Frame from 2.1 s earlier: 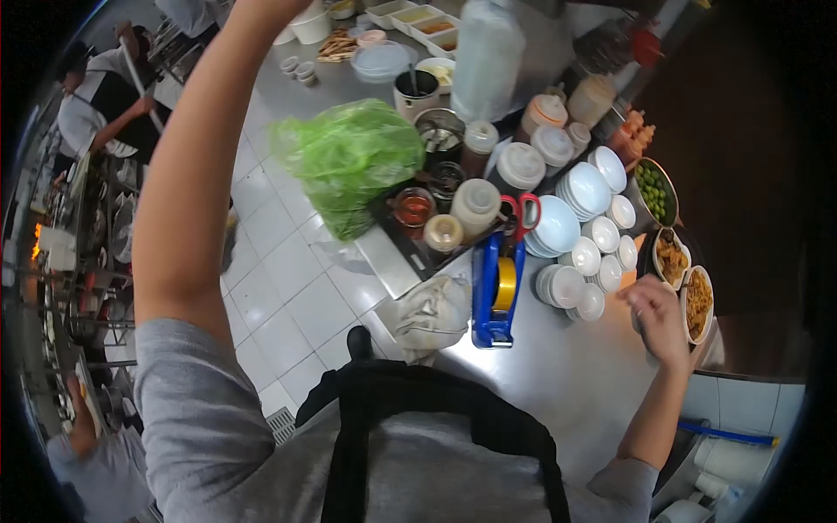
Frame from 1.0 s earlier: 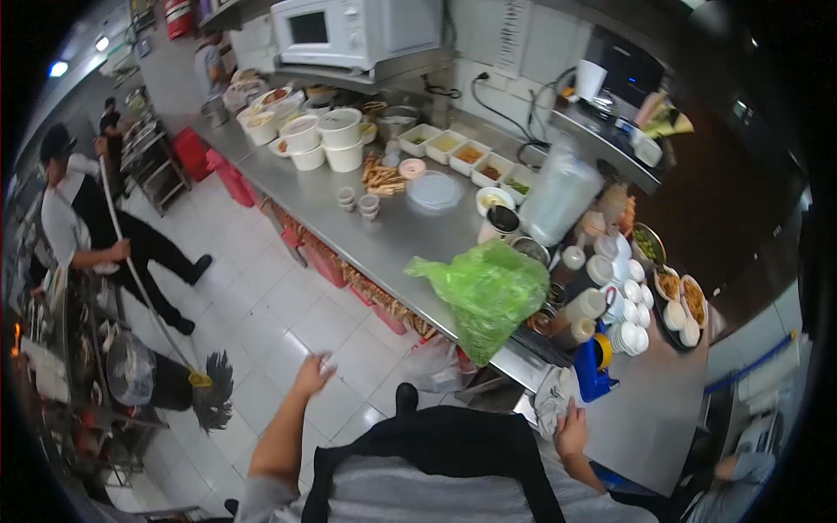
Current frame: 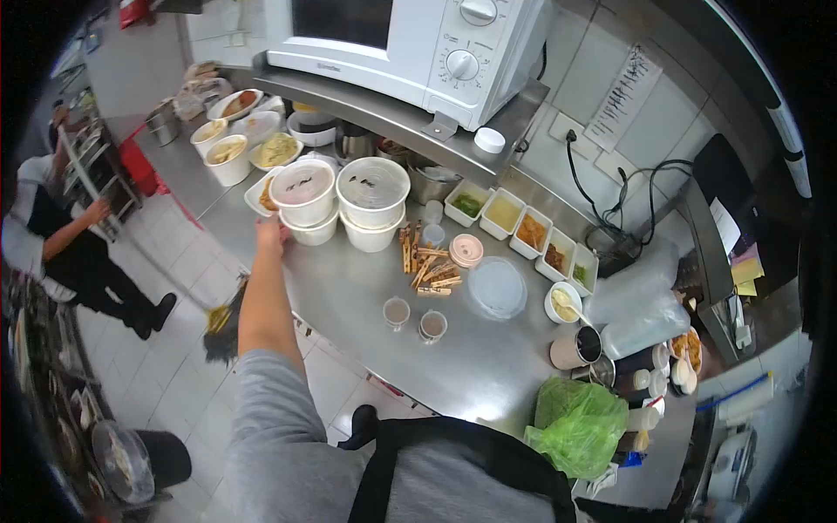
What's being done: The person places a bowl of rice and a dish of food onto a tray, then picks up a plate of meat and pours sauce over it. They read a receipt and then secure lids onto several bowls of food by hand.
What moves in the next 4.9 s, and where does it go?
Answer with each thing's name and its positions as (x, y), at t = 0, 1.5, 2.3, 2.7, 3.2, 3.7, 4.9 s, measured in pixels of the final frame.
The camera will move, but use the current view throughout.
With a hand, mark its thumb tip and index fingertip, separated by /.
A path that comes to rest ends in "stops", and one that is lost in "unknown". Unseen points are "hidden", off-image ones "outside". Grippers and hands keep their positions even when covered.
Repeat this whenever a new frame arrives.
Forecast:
white square dish of sliced meat: (263, 195) (602, 429) (696, 437) (681, 422) (687, 411) stops
squeeze bottle of brown sauce: (669, 308) (669, 308) (669, 308) (669, 308) (669, 308) (669, 308) (736, 354)
left hand: (273, 214)/(271, 214) (526, 413)/(525, 383) (643, 449)/(629, 411) (650, 457)/(629, 422) (666, 467)/(647, 434) (668, 456)/(650, 426) (657, 459)/(629, 425)
right hand: (590, 504)/(586, 507) (596, 447)/(595, 402) (683, 451)/(687, 447) (671, 429)/(675, 426) (672, 377)/(669, 380) (677, 378)/(679, 374) (734, 350)/(742, 338)

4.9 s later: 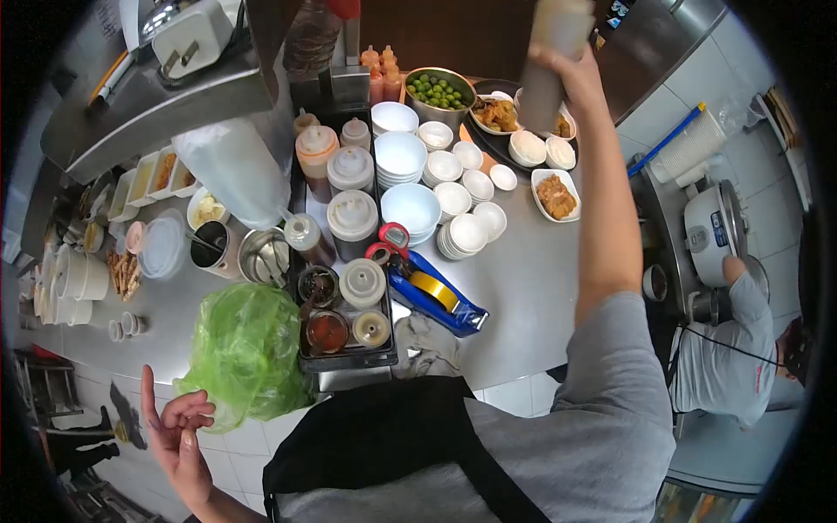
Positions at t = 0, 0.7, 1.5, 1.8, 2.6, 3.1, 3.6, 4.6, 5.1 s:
squeeze bottle of brown sauce: (551, 63) (560, 171) (560, 183) (550, 209) (347, 97) (335, 102) (335, 102) hidden hidden
left hand: (187, 425)/(145, 371) (185, 425)/(150, 377) (194, 430)/(155, 380) (195, 435)/(154, 381) (197, 507)/(148, 459) (152, 509)/(113, 462) (110, 513)/(87, 482) (91, 394)/(83, 359) (159, 353)/(153, 342)
right hand: (533, 57)/(552, 36) (549, 178)/(546, 161) (551, 183)/(553, 174) (538, 189)/(542, 183) (346, 90)/(360, 62) unknown

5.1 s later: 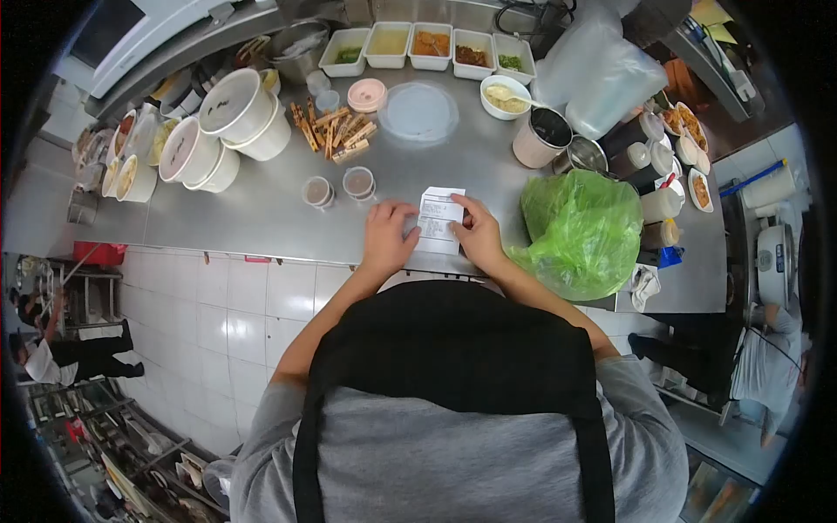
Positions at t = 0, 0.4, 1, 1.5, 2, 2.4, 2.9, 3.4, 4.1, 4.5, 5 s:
left hand: (411, 227)/(410, 211) (416, 239)/(420, 225) (412, 239)/(411, 226) (409, 238)/(413, 228) (400, 237)/(385, 220) (399, 241)/(386, 223) (393, 243)/(383, 226) (444, 218)/(435, 177) (244, 256)/(221, 227) (337, 236)/(327, 231) (201, 246)/(187, 215)

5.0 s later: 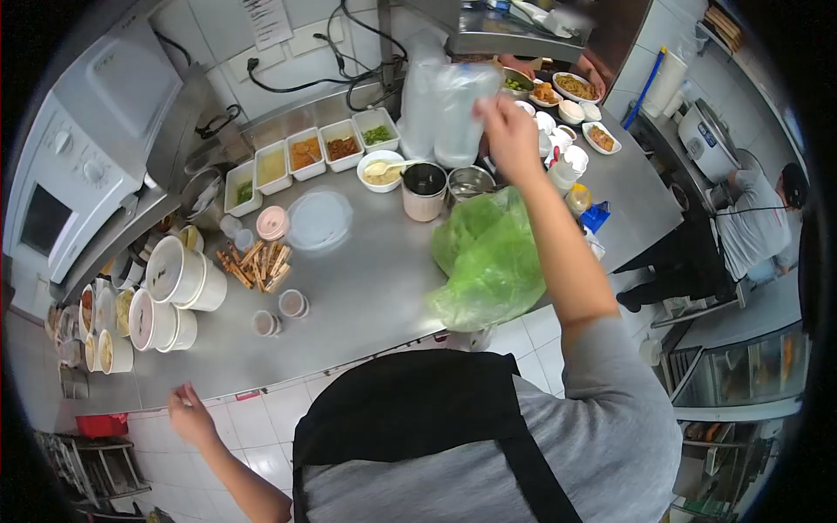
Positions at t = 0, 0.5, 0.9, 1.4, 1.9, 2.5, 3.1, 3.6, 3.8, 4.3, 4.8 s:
clear plastic bag: hidden hidden (537, 79) (673, 154) (582, 172) (338, 258) (494, 362) (598, 370) (608, 373) (584, 313) (351, 226)
left hand: (190, 396)/(169, 373) (362, 175)/(375, 167) (380, 211)/(358, 183) (227, 310)/(230, 316) (176, 387)/(156, 367) (336, 348)/(288, 286) (509, 257)/(517, 243) (589, 269)/(586, 263) (590, 268)/(587, 266) (604, 281)/(622, 270) (321, 229)/(316, 235)
right hand: (475, 108)/(479, 106) (500, 53)/(497, 50) (549, 101)/(565, 96) (741, 191)/(739, 181) (628, 153)/(610, 115) (369, 189)/(356, 186) (537, 322)/(535, 317) (600, 358)/(603, 353) (610, 363)/(612, 358) (642, 328)/(647, 295) (394, 257)/(399, 205)

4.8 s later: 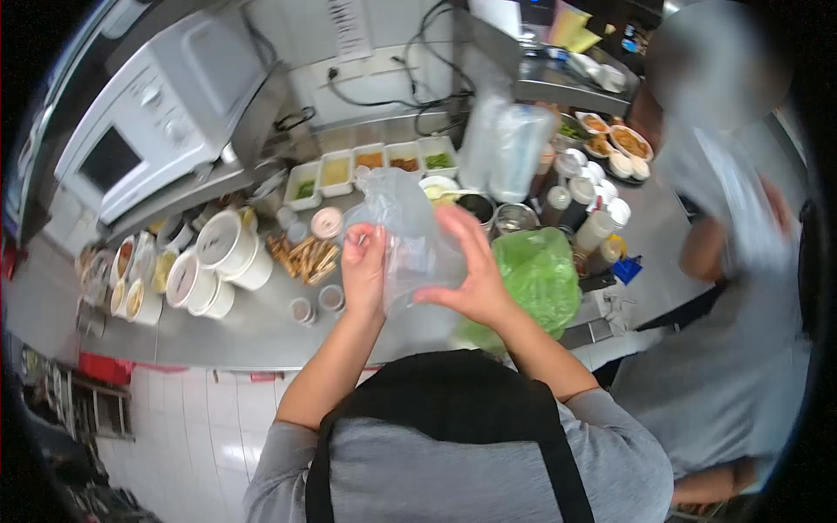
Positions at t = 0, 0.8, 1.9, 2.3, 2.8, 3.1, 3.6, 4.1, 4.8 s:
clear plastic bag: (405, 235) (393, 312) (348, 334) (333, 346) (342, 335) (346, 341) (343, 342) (343, 343) (327, 355)
stack of small lidded sauce cups: (331, 298) (331, 298) (331, 298) (331, 298) (335, 299) (343, 328) (354, 334) hidden hidden
stack of small lidded sauce cups: (302, 311) (302, 311) (302, 311) (302, 311) (302, 311) (302, 311) (302, 311) (315, 323) hidden
left hand: (379, 232)/(373, 237) (376, 304)/(368, 283) (341, 335)/(322, 315) (313, 352)/(316, 339) (337, 349)/(323, 331) (350, 351)/(335, 330) (333, 345)/(324, 331) (329, 341)/(321, 336) (319, 344)/(310, 335)
right hand: (438, 268)/(450, 224) (401, 297)/(402, 287) (370, 339)/(354, 319) (357, 345)/(346, 337) (337, 316)/(330, 296) (351, 344)/(342, 327) (316, 326)/(304, 311) (319, 335)/(306, 319) (336, 357)/(323, 345)

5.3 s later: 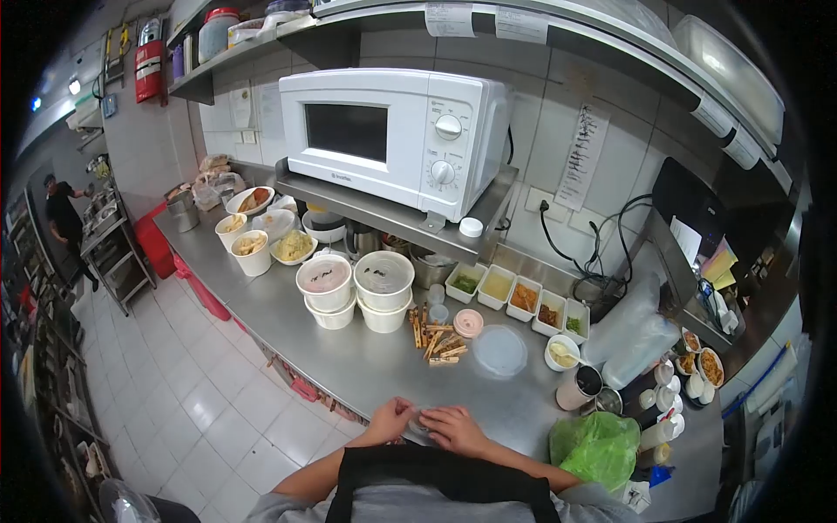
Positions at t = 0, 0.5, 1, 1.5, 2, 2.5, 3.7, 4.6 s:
clear plastic bag: (417, 424) (423, 420) (430, 415) (431, 415) (429, 416) (445, 413) stops
stack of small lidded sauce cups: hidden (420, 421) (425, 418) (429, 415) (428, 414) (450, 417) hidden hidden
left hand: (412, 412)/(408, 408) (425, 405)/(422, 404) (436, 397)/(437, 390) (412, 413)/(411, 411) (415, 399)/(415, 399) (438, 407)/(442, 398) (432, 432)/(439, 423) (389, 80)/(390, 76)
right hand: (431, 437)/(422, 419) (432, 443)/(425, 421) (435, 446)/(430, 418) (437, 445)/(431, 416) (438, 442)/(433, 414) (455, 422)/(455, 401) (453, 418)/(445, 406) (492, 428)/(497, 421)

